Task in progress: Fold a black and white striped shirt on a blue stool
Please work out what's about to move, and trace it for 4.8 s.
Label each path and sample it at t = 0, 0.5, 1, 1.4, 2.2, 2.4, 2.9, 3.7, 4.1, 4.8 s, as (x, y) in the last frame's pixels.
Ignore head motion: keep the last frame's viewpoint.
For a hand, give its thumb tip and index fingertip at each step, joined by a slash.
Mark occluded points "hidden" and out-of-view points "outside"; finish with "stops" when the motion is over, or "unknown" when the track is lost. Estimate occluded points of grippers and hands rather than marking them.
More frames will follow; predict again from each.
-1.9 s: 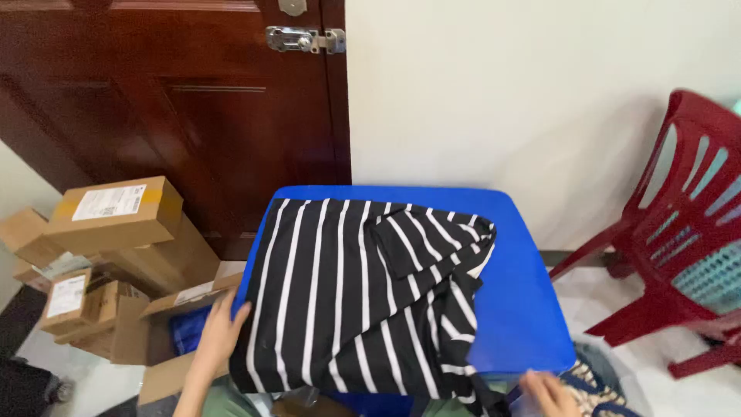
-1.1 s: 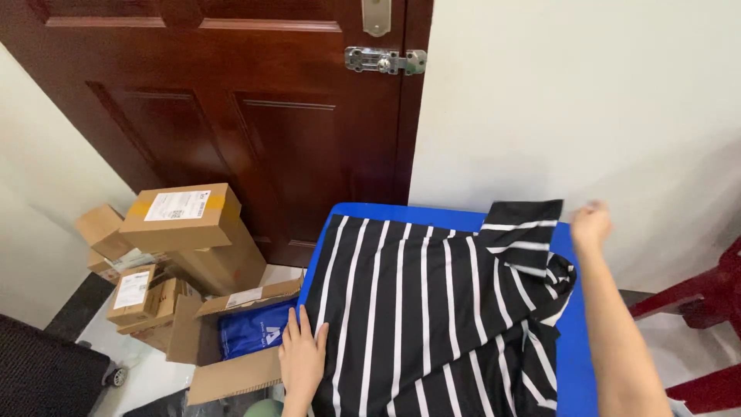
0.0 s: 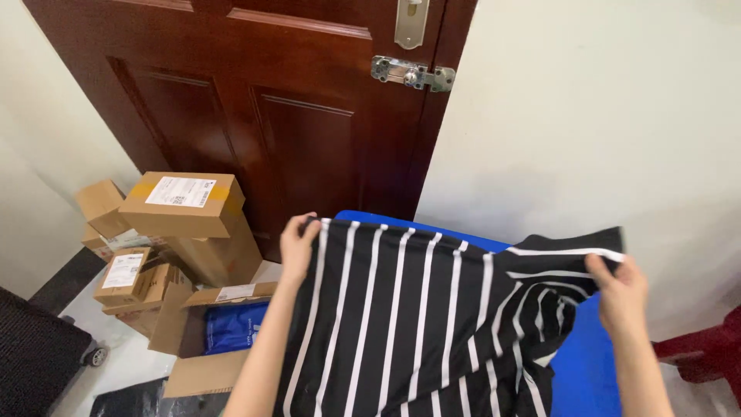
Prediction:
black and white striped shirt: (428, 327) (437, 406) (505, 344) (450, 331) (453, 336) (454, 324) (451, 320) (452, 323) (458, 320) (445, 325)
left hand: (317, 224)/(314, 218) (129, 347)/(121, 336) (279, 180)/(247, 181) (380, 245)/(367, 223) (347, 246)/(335, 235) (355, 233)/(345, 219) (352, 227)/(347, 227) (350, 227)/(345, 226) (350, 225)/(343, 221) (370, 228)/(366, 217)

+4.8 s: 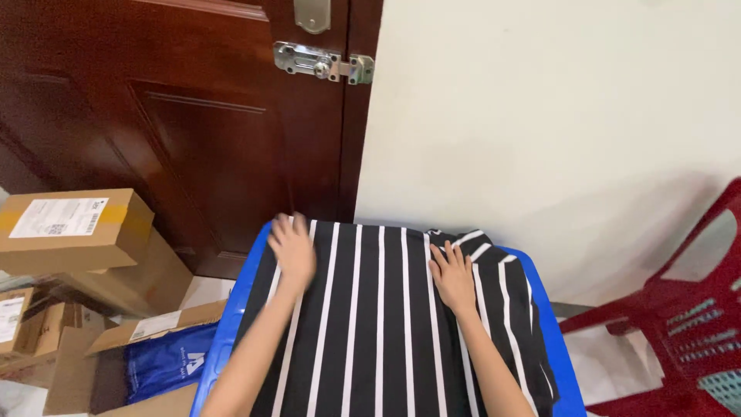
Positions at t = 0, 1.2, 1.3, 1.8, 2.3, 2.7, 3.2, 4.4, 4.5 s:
black and white striped shirt: (394, 330) (385, 360) (385, 360) (383, 356) (385, 354) (385, 357) (389, 357) hidden hidden
left hand: (305, 235)/(299, 223) outside outside outside outside outside outside outside outside
right hand: (431, 260)/(432, 245) outside outside outside outside outside outside unknown

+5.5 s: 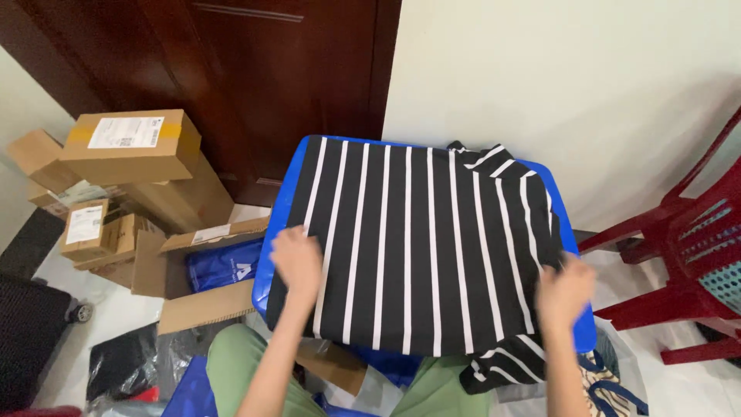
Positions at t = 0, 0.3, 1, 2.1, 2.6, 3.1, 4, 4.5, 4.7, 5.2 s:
left hand: (312, 240)/(307, 235) (396, 231)/(386, 210) (385, 189)/(371, 174) (347, 175)/(331, 165) (346, 176)/(329, 163) (345, 176)/(329, 164) (361, 160)/(353, 144) (399, 190)/(383, 174) (378, 183)/(361, 169) (369, 206)/(349, 190)
right hand: (545, 270)/(563, 257) (468, 240)/(472, 221) (471, 192)/(478, 177) (471, 196)/(487, 181) (423, 159)/(438, 150) (348, 177)/(347, 161) (466, 191)/(475, 178) (472, 193)/(478, 178) (506, 199)/(511, 184) (489, 232)/(500, 215)

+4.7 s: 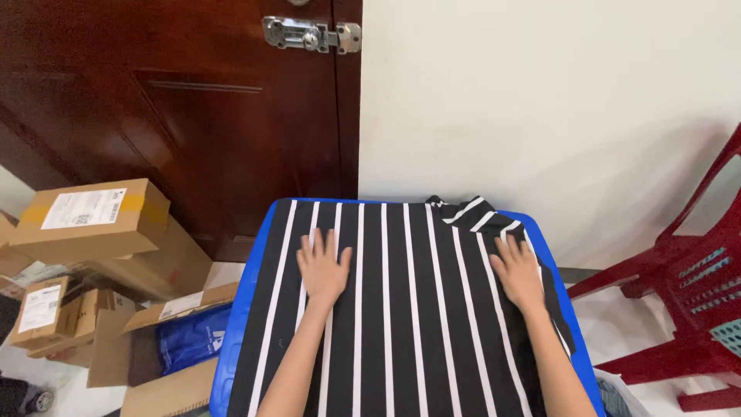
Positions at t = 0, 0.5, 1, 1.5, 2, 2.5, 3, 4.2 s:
black and white striped shirt: (399, 310) (399, 310) (399, 310) (399, 310) (402, 313) (402, 316) (400, 321) (400, 292)
left hand: (350, 250)/(331, 233) (340, 278)/(319, 260) (316, 329)/(290, 305) outside/(220, 405) outside outside outside (250, 351)/(243, 341)
right hand: (490, 256)/(493, 239) (473, 297)/(484, 276) (500, 321)/(517, 301) outside/(602, 401) outside outside outside (546, 382)/(557, 374)

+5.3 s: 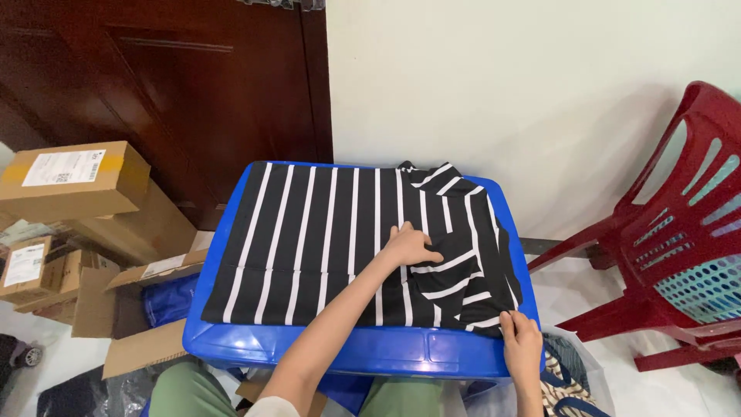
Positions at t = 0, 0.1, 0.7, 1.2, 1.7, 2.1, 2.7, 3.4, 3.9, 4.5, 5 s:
left hand: (438, 256)/(427, 258) (433, 246)/(430, 244) (408, 234)/(411, 231) (348, 331)/(345, 324) (326, 331)/(318, 330) (327, 330)/(321, 326) (312, 327)/(314, 327) (341, 340)/(343, 330) (362, 328)/(362, 326) (358, 324)/(359, 327) (336, 321)/(334, 325)
right hand: (504, 315)/(503, 325) (504, 315)/(503, 324) (516, 309)/(511, 318) (517, 305)/(515, 311) (520, 302)/(524, 303) (518, 307)/(523, 305) (527, 307)/(529, 303) stops

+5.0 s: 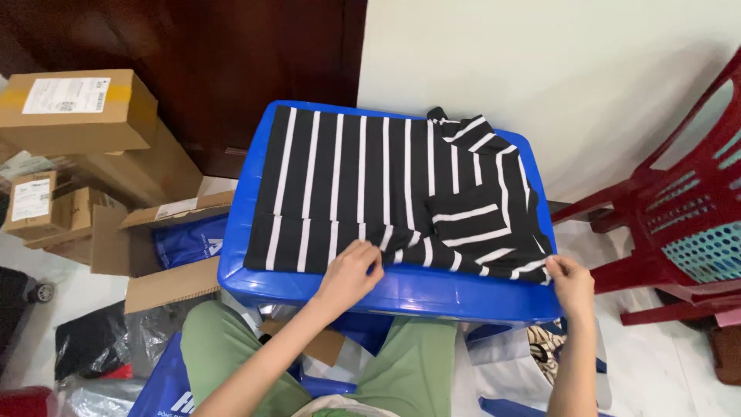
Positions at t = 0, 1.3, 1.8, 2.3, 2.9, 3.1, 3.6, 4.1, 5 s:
black and white striped shirt: (398, 192) (401, 193) (402, 193) (395, 213) (400, 221) (399, 223) (400, 223) (399, 224) (401, 195)
left hand: (373, 261)/(371, 265) (252, 227)/(248, 226) (277, 223)/(267, 212) (233, 293)/(229, 288) (249, 306)/(244, 307) (241, 315)/(232, 322) (246, 301)/(241, 299) (240, 298)/(240, 298) (248, 215)/(249, 209)
right hand: (547, 258)/(548, 258) (424, 237)/(423, 230) (472, 199)/(493, 186) (579, 347)/(569, 342) (539, 333)/(538, 334) (532, 328)/(545, 334) (489, 348)/(500, 336) (490, 366)/(490, 372) (545, 198)/(520, 200)

